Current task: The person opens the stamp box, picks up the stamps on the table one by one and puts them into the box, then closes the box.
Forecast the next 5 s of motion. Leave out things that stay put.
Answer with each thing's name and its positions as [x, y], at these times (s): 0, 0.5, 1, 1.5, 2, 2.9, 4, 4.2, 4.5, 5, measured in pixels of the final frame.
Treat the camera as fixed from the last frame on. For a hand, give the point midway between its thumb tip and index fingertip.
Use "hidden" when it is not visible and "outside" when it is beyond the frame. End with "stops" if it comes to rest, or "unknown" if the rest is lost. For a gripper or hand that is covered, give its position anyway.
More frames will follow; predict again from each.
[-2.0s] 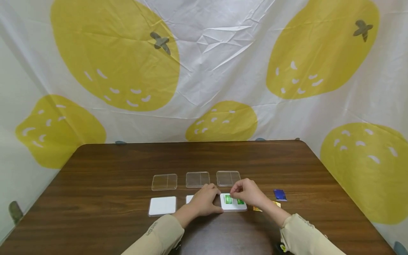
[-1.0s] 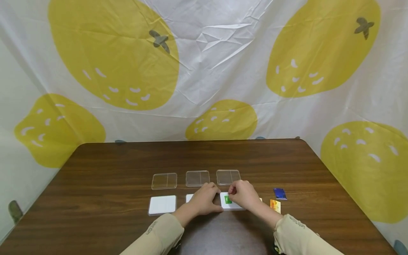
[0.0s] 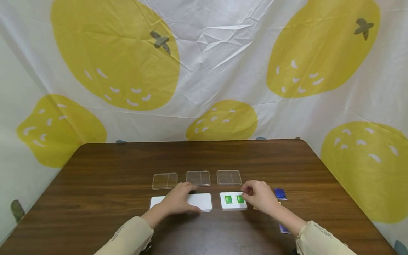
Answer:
yellow-orange stamp: [256, 208] [256, 208] [257, 205] [257, 205] [258, 203] [252, 195] [206, 200] stops
left hand: [202, 195] [191, 199] stops
right hand: [243, 190] [260, 191] [259, 196] [259, 197] [260, 194] [257, 187] [212, 190] stops

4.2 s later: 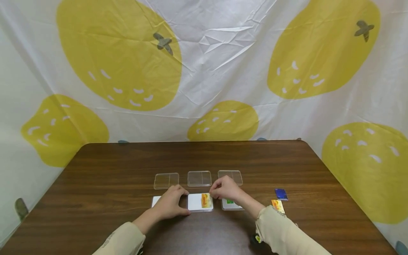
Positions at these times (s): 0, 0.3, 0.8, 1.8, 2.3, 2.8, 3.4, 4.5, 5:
right hand: [212, 190] [213, 190] [213, 190] [217, 187] [241, 187] [265, 193] [277, 199] stops

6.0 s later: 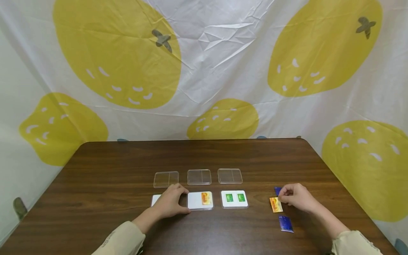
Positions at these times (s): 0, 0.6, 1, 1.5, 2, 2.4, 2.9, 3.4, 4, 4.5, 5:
yellow-orange stamp: [276, 205] [255, 192] [226, 192] [201, 197] [196, 198] stops
right hand: [276, 194] [259, 184] [232, 184] [208, 188] [203, 189] [203, 190] [203, 190] [203, 190] [205, 188] [227, 190] [254, 192]

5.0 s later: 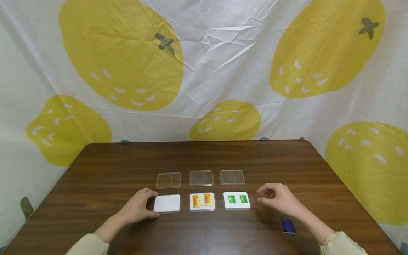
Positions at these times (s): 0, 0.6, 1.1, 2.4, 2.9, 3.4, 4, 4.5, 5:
blue stamp: [288, 226] [289, 226] [288, 224] [283, 221] [265, 216] [218, 201] [177, 201] [173, 201] [172, 202]
right hand: [257, 193] [282, 215] [282, 217] [284, 209] [267, 204] [223, 191] [184, 190] [180, 191] [180, 192]

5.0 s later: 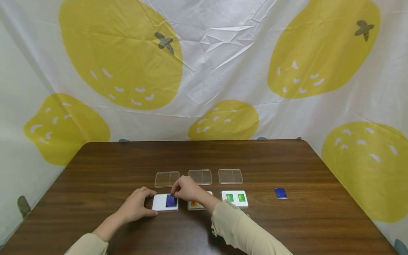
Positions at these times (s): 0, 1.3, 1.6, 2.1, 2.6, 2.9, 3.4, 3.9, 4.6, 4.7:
right hand: [178, 191] [193, 190] [219, 186] [266, 176] [280, 186] stops

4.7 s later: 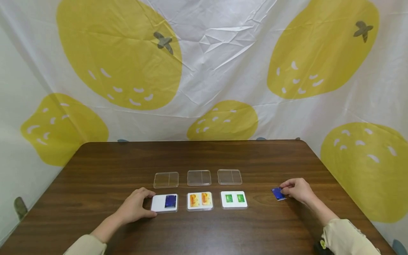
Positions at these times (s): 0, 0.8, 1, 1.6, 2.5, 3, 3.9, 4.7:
blue stamp: [279, 193] [276, 192] [272, 191] [235, 185] [169, 195] [159, 199] stops
right hand: [279, 187] [278, 183] [273, 182] [241, 176] [179, 186] [170, 191] [170, 191] [171, 185]

